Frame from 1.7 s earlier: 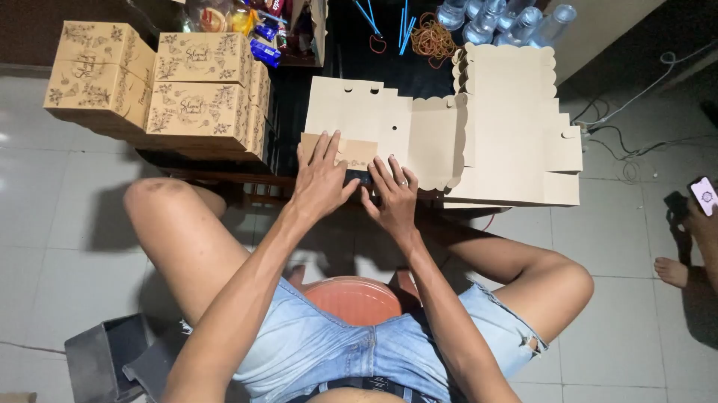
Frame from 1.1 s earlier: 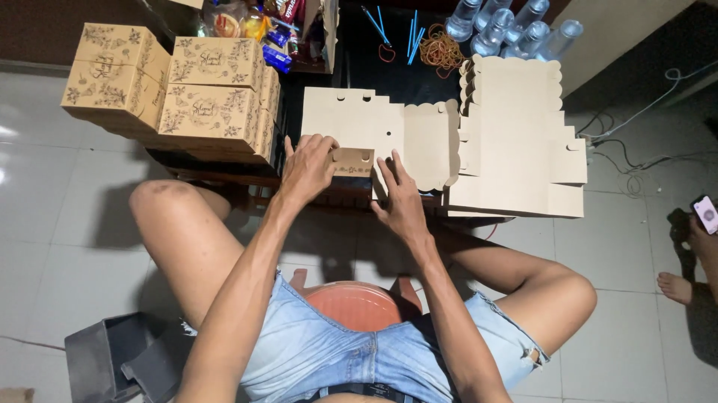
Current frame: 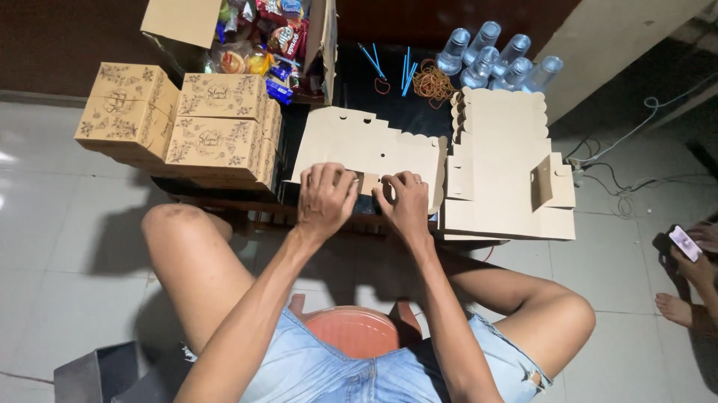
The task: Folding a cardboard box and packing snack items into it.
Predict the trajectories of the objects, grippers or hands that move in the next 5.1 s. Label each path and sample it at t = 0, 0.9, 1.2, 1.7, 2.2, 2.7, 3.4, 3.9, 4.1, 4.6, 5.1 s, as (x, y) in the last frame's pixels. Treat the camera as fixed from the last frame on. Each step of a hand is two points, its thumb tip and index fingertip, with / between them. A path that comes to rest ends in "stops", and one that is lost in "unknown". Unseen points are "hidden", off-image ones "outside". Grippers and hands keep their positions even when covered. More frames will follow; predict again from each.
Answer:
die-cut cardboard box blank: (370, 153) (366, 164) (367, 163) (365, 162) (364, 162) (364, 159) (364, 158) (349, 157) stops
left hand: (352, 183)/(351, 180) (374, 233)/(374, 191) (375, 233)/(370, 194) (376, 232)/(371, 194) (376, 230)/(370, 194) (379, 244)/(381, 195) (374, 235)/(376, 188) (369, 226)/(361, 187) (373, 219)/(369, 187) (370, 216)/(367, 186) (391, 233)/(391, 190)
right hand: (376, 192)/(383, 183) (374, 191)/(382, 168) (372, 190)/(382, 166) (374, 187)/(381, 164) (376, 186)/(380, 165) (383, 187)/(383, 164) (380, 188)/(386, 166) (384, 220)/(397, 187) (387, 218)/(396, 192) (393, 206)/(394, 193) (395, 192)/(400, 180)

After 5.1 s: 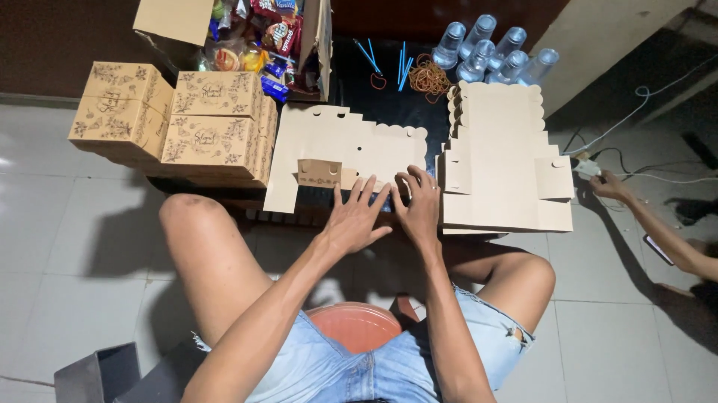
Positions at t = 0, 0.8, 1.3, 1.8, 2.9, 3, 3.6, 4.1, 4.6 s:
left hand: (390, 229)/(389, 186) (388, 235)/(385, 191) (384, 234)/(384, 191) (382, 233)/(382, 191) (382, 234)/(382, 192) (382, 234)/(382, 191) (378, 207)/(382, 179) (307, 227)/(309, 158) (287, 206)/(297, 156)
right hand: (394, 188)/(398, 177) (402, 187)/(406, 166) (405, 190)/(407, 165) (416, 187)/(415, 165) (416, 187)/(416, 181) (416, 186)/(416, 180) (411, 198)/(412, 184) (407, 199)/(410, 195) (411, 197)/(411, 193)

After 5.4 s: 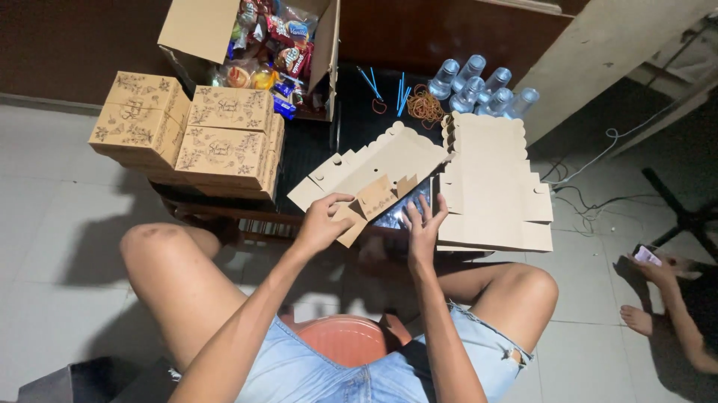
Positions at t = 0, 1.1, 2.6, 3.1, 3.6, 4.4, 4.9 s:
die-cut cardboard box blank: (370, 181) (374, 200) (360, 176) stops
left hand: (353, 223)/(353, 199) (365, 193)/(370, 194) (358, 215)/(348, 194) (367, 209)/(358, 213) (386, 224)/(396, 203) (391, 232)/(391, 202) (372, 233)/(371, 200)
right hand: (411, 203)/(442, 195) (409, 229)/(404, 208) (410, 224)/(404, 200) (408, 204)/(412, 180) (398, 220)/(402, 216) (401, 229)/(410, 209) (387, 230)/(383, 200)

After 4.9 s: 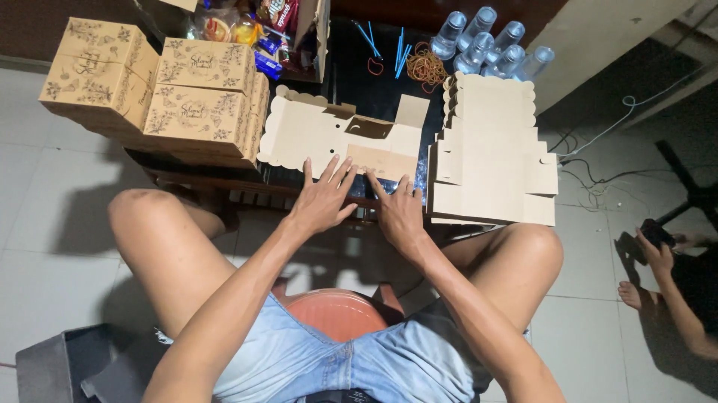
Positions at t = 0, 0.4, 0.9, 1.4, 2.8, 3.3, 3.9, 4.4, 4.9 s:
left hand: (357, 205)/(356, 170) (332, 202)/(339, 163) (333, 197)/(337, 165) (338, 172)/(328, 149) (327, 191)/(330, 154) (313, 176)/(317, 155) (327, 179)/(329, 174) (331, 187)/(322, 173) (323, 187)/(306, 172)
right hand: (374, 202)/(369, 170) (368, 206)/(374, 174) (368, 214)/(382, 176) (369, 214)/(377, 175) (350, 212)/(346, 169) stops

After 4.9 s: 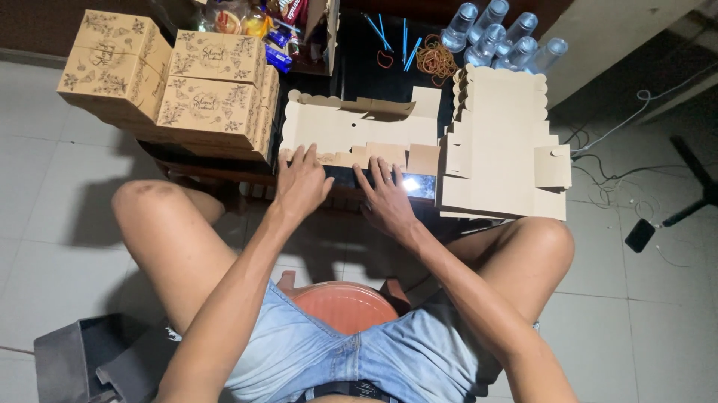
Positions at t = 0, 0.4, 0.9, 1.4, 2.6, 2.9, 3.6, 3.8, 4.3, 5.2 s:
die-cut cardboard box blank: (360, 132) (360, 131) (360, 132) (363, 132) (381, 152) (392, 137) (381, 131) (378, 132) (388, 126) (395, 125)
left hand: (332, 180)/(316, 165) (322, 179)/(310, 160) (324, 198)/(307, 156) (305, 170)/(304, 134) (335, 129)/(340, 123) (358, 132)/(356, 106) (340, 156)/(337, 152) (344, 155)/(342, 148) (356, 154)/(359, 150) (370, 166)/(365, 155)
right hand: (363, 206)/(354, 166) (364, 208)/(354, 166) (365, 209)/(354, 166) (378, 181)/(380, 135) (357, 208)/(350, 207) (362, 172)/(351, 168) (346, 202)/(346, 181) (346, 202)/(350, 187) (371, 173)/(375, 179) (375, 175)/(375, 169)

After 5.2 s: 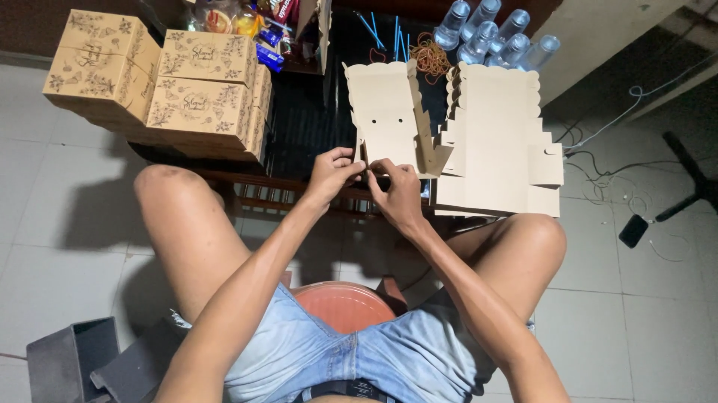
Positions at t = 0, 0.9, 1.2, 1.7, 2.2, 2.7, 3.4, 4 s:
die-cut cardboard box blank: (388, 123) (392, 121) (392, 121) (391, 122) (392, 118) (392, 118) (362, 121) (359, 122)
left hand: (364, 165)/(360, 154) (365, 165)/(362, 161) (365, 166)/(364, 163) (363, 163)/(362, 161) (364, 162)/(365, 160) (366, 159)/(363, 155) (321, 160)/(315, 167) (384, 191)/(386, 164)
right hand: (369, 174)/(369, 168) (370, 172)/(372, 166) (371, 171)/(373, 167) (367, 175)/(365, 161) (366, 178)/(367, 161) (362, 176)/(361, 162) (403, 184)/(393, 175) (400, 190)/(395, 188)

